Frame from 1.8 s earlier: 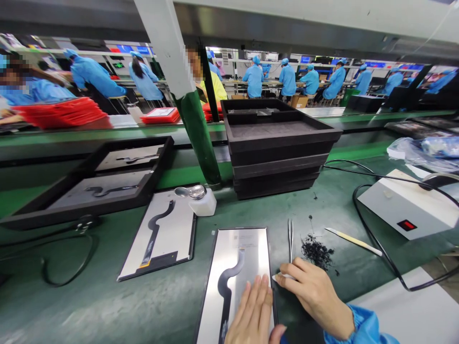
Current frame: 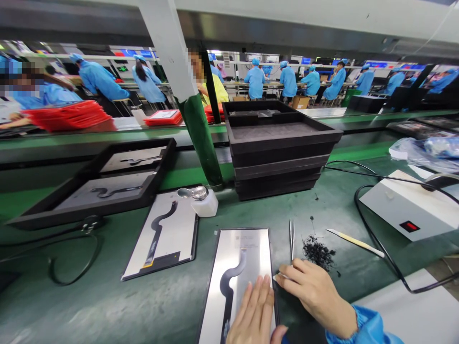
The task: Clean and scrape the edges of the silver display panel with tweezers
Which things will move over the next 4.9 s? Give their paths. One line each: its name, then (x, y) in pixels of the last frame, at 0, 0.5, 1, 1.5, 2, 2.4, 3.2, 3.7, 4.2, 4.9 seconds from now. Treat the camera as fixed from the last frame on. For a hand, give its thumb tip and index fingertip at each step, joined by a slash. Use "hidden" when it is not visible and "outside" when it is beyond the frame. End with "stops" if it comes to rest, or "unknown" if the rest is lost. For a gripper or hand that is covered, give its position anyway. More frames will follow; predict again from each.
small white cleaning wipe: (280, 277) (281, 279) (281, 277) (281, 278) (287, 291) (285, 289) (281, 296) (280, 291) stops
left hand: (282, 320)/(273, 289) (282, 323)/(273, 289) (281, 319)/(273, 289) (281, 321)/(273, 288) (277, 324)/(274, 291) (273, 327)/(273, 292) (265, 326)/(273, 299) (272, 326)/(274, 301) (264, 327)/(273, 299) (260, 324)/(272, 298)
right hand: (285, 284)/(279, 283) (286, 289)/(279, 283) (289, 285)/(280, 283) (289, 283)/(280, 282) (290, 289)/(287, 295) (289, 290)/(285, 291) (288, 302)/(285, 309) (288, 301)/(283, 302) stops

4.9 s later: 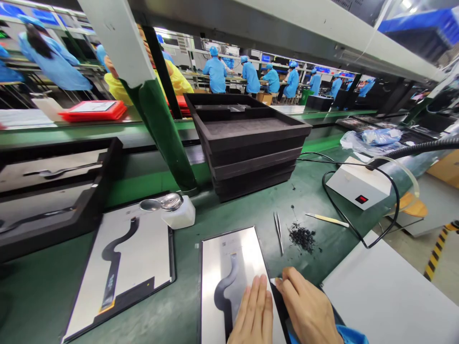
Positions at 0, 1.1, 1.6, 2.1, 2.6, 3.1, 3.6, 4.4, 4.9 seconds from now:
left hand: (260, 321)/(268, 292) (265, 321)/(267, 292) (265, 319)/(267, 292) (273, 314)/(268, 291) (273, 320)/(268, 292) (269, 317)/(267, 289) (268, 317)/(268, 291) (267, 321)/(267, 291) (266, 321)/(267, 291)

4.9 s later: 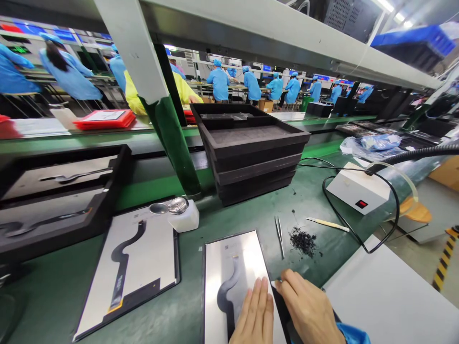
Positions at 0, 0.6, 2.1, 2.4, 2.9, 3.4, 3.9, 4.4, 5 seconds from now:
small white cleaning wipe: (276, 283) (288, 290) (281, 296) stops
left hand: (268, 324)/(269, 294) (259, 322)/(270, 294) outside/(274, 298) outside/(270, 300) outside/(272, 297) outside/(272, 298) outside/(271, 299) outside/(275, 298) outside/(274, 298)
right hand: (286, 291)/(279, 294) (291, 283)/(290, 292) (283, 289)/(284, 298) (286, 297)/(287, 306) (284, 295)/(285, 302) (286, 301)/(288, 308) (289, 297)/(286, 314) (284, 292)/(287, 302) (287, 295)/(287, 308)

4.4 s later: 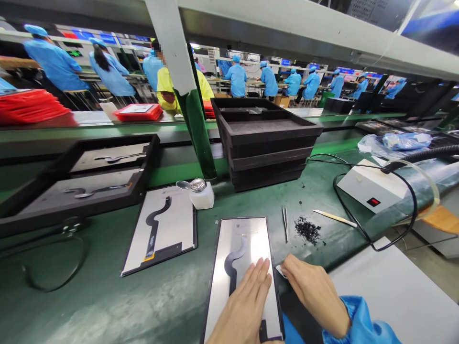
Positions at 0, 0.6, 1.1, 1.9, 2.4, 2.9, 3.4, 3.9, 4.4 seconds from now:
left hand: (285, 343)/(275, 270) outside/(274, 270) outside/(275, 269) outside/(274, 270) outside/(273, 270) outside/(273, 270) outside/(273, 270) outside/(273, 270) outside/(272, 268)
right hand: (284, 268)/(286, 278) (286, 270)/(286, 283) (288, 269)/(285, 283) (287, 278)/(285, 286) (286, 272)/(285, 280) (286, 279)/(284, 282) (283, 279)/(284, 283) (286, 272)/(285, 281) (286, 269)/(284, 280)

